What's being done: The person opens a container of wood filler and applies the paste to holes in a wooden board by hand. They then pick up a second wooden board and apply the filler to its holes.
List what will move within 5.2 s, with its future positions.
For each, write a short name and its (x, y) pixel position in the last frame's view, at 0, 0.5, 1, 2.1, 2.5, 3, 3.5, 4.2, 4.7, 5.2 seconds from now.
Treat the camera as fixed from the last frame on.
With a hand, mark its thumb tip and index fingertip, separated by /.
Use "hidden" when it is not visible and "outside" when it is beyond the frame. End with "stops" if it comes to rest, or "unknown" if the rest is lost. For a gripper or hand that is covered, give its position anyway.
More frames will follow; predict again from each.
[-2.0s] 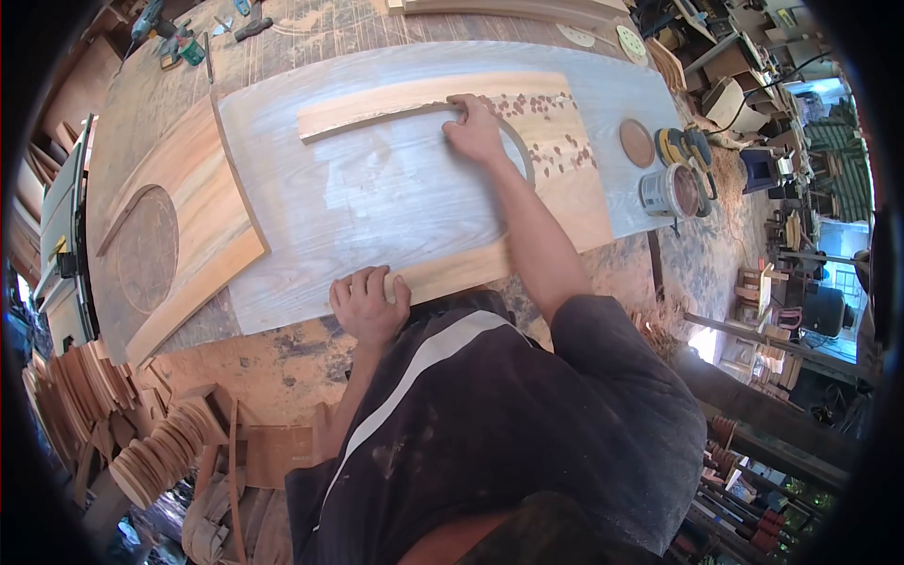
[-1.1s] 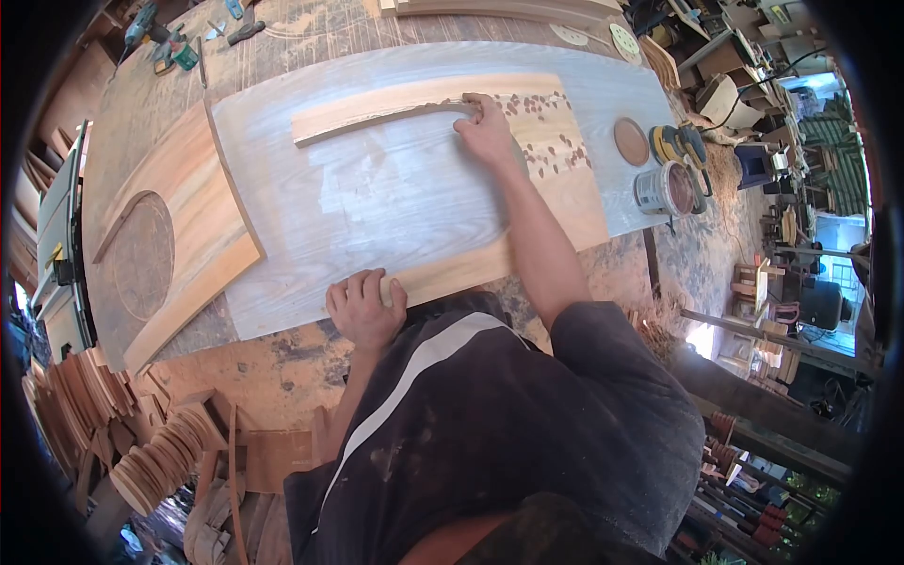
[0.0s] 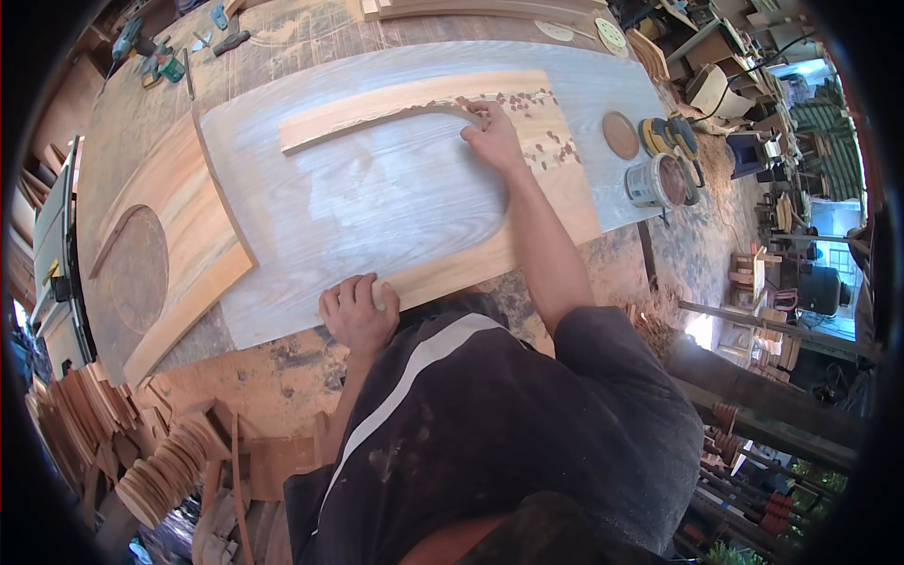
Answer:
U-shaped wooden board with filler spots: (545, 169) (542, 168) (525, 161) (509, 153) (509, 149) hidden hidden (507, 150) stops
right hand: (465, 132)/(473, 109) (458, 121)/(467, 96) (355, 160)/(349, 127) (315, 174)/(305, 144) (308, 177)/(298, 148) (300, 171)/(291, 141) (292, 175)/(280, 143) (297, 182)/(286, 150) (307, 171)/(299, 139) (308, 169)/(297, 141)

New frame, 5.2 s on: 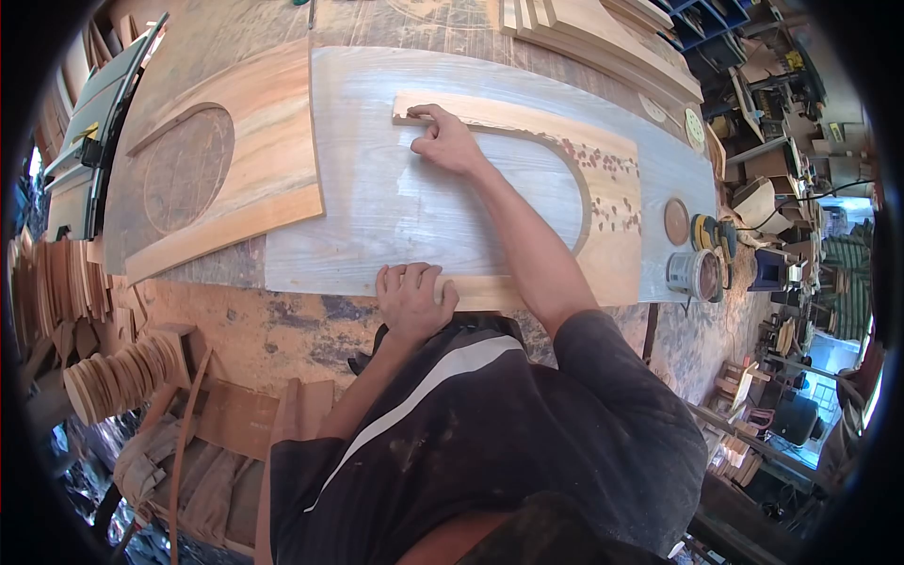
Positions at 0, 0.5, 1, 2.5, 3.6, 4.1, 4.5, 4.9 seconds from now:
U-shaped wooden board with filler spots: (606, 205) (606, 205) (606, 205) (620, 237) (600, 258) (603, 253) stops
right hand: (418, 145)/(415, 115) (401, 153)/(396, 122) (441, 132)/(439, 103) (543, 289)/(552, 261) (586, 207)/(592, 184) (595, 206)/(599, 190) (595, 212)/(601, 193) (599, 211)/(606, 190)

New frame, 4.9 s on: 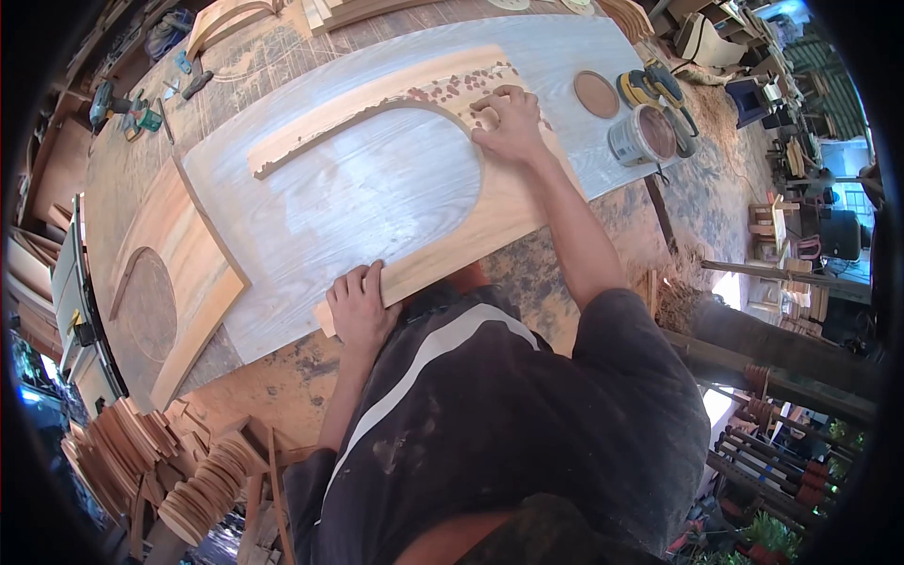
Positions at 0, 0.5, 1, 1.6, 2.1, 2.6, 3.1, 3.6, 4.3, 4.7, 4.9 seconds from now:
U-shaped wooden board with filler spots: (504, 171) (503, 167) (502, 159) (500, 170) (509, 153) (531, 161) (575, 160) (534, 93) (482, 87) (529, 72) (551, 68)
left hand: (396, 300)/(379, 262) (395, 299)/(379, 263) (395, 300)/(378, 263) (395, 299)/(378, 262) (393, 299)/(380, 262) (399, 321)/(390, 276) (420, 382)/(384, 311) (261, 197)/(231, 173) (235, 134)/(209, 92) (263, 126)/(232, 68) (404, 19)/outside
right hand: (478, 134)/(477, 109) (468, 126)/(468, 97) (465, 116)/(464, 92) (453, 130)/(455, 101) (549, 196)/(563, 170) (607, 231)/(630, 211) (657, 249)/(677, 235) (582, 259)/(597, 229) (417, 224)/(419, 182) (477, 148)/(493, 112) (471, 128)/(481, 97)

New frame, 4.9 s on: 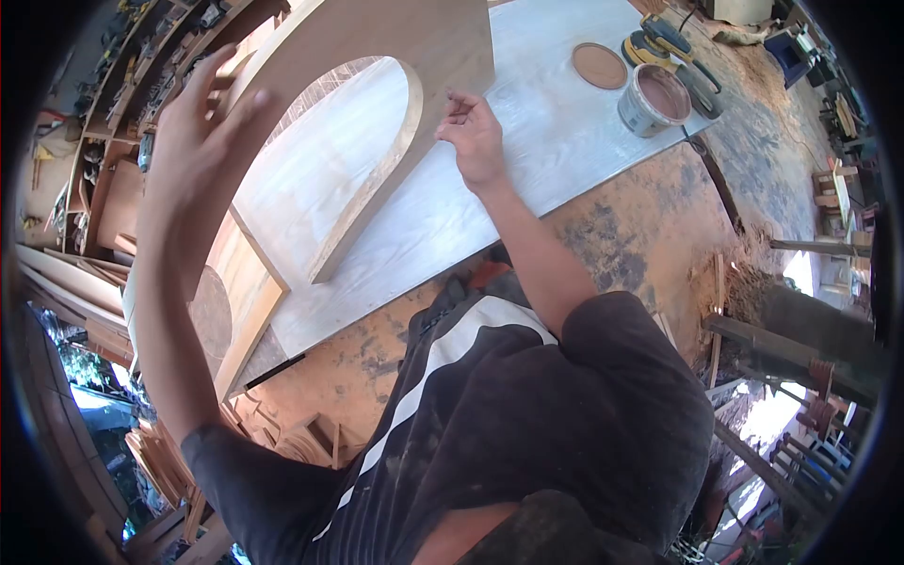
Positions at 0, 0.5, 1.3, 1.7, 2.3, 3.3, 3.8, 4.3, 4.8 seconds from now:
U-shaped wooden board with filler spots: (444, 56) (435, 38) (426, 33) (426, 31) (430, 32) (440, 36) stops
left hand: (272, 85)/(239, 51) (342, 52)/(297, 15) (340, 56)/(292, 16) (337, 54)/(290, 17) (336, 51)/(289, 20) stops
right hand: (437, 129)/(444, 97) (431, 99)/(423, 77) (440, 100)/(430, 70) (439, 95)/(431, 66) (452, 88)/(444, 58) (464, 86)/(456, 57) (462, 95)/(453, 70) (473, 91)/(464, 71) (465, 77)/(451, 65)

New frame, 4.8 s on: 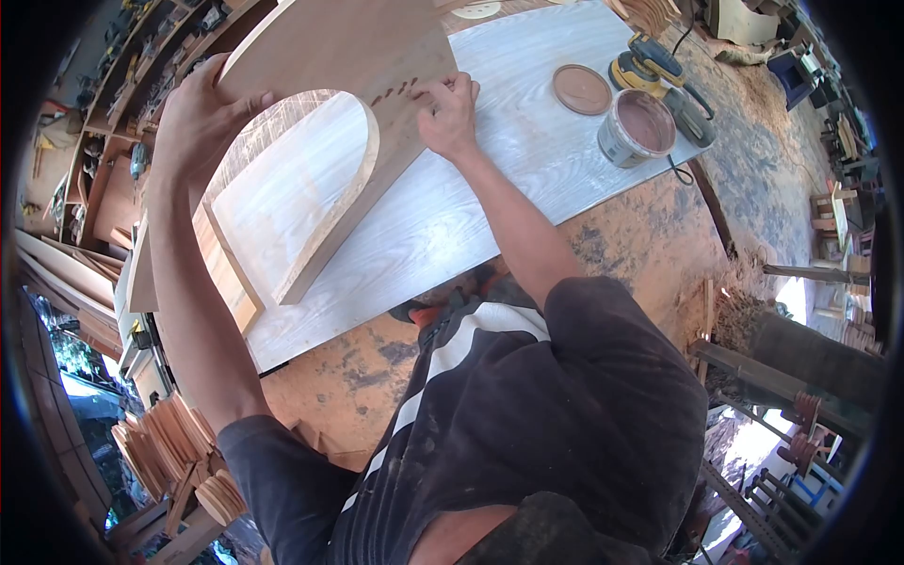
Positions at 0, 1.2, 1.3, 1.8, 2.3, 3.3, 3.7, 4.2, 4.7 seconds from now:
right hand: (429, 107)/(415, 94) (426, 114)/(428, 78) (430, 115)/(429, 80) (438, 101)/(435, 67) (437, 94)/(432, 63) (454, 91)/(452, 57) (458, 90)/(455, 60) (451, 83)/(448, 53) (449, 75)/(450, 50)

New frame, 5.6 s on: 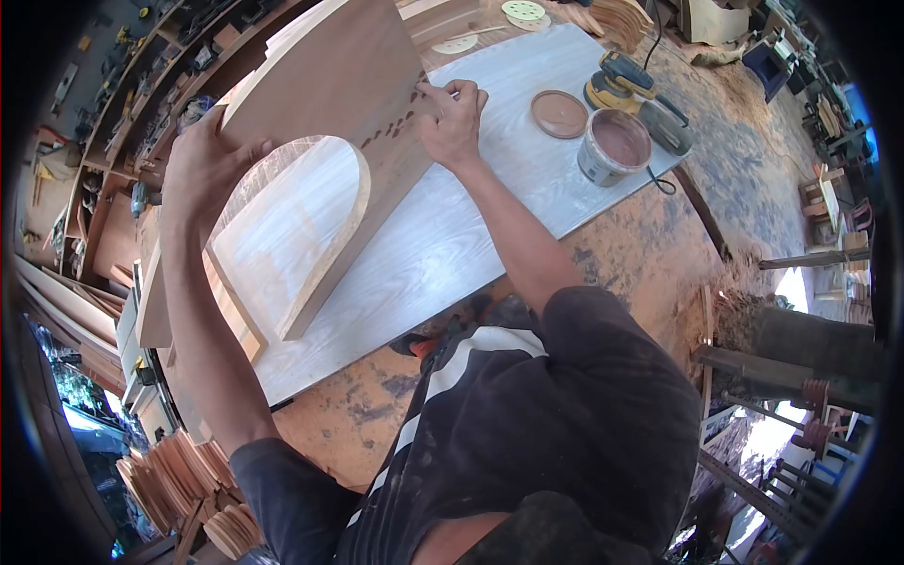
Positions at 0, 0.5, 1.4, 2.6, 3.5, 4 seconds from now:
left hand: (278, 145)/(242, 118) (278, 149)/(239, 125) (273, 145)/(239, 117) (271, 140)/(236, 114) (258, 129)/(220, 96) (262, 131)/(223, 97)
right hand: (431, 116)/(425, 84) (432, 105)/(427, 79) (437, 107)/(422, 76) (447, 106)/(430, 83) (426, 168)/(430, 135) (426, 170)/(439, 131)

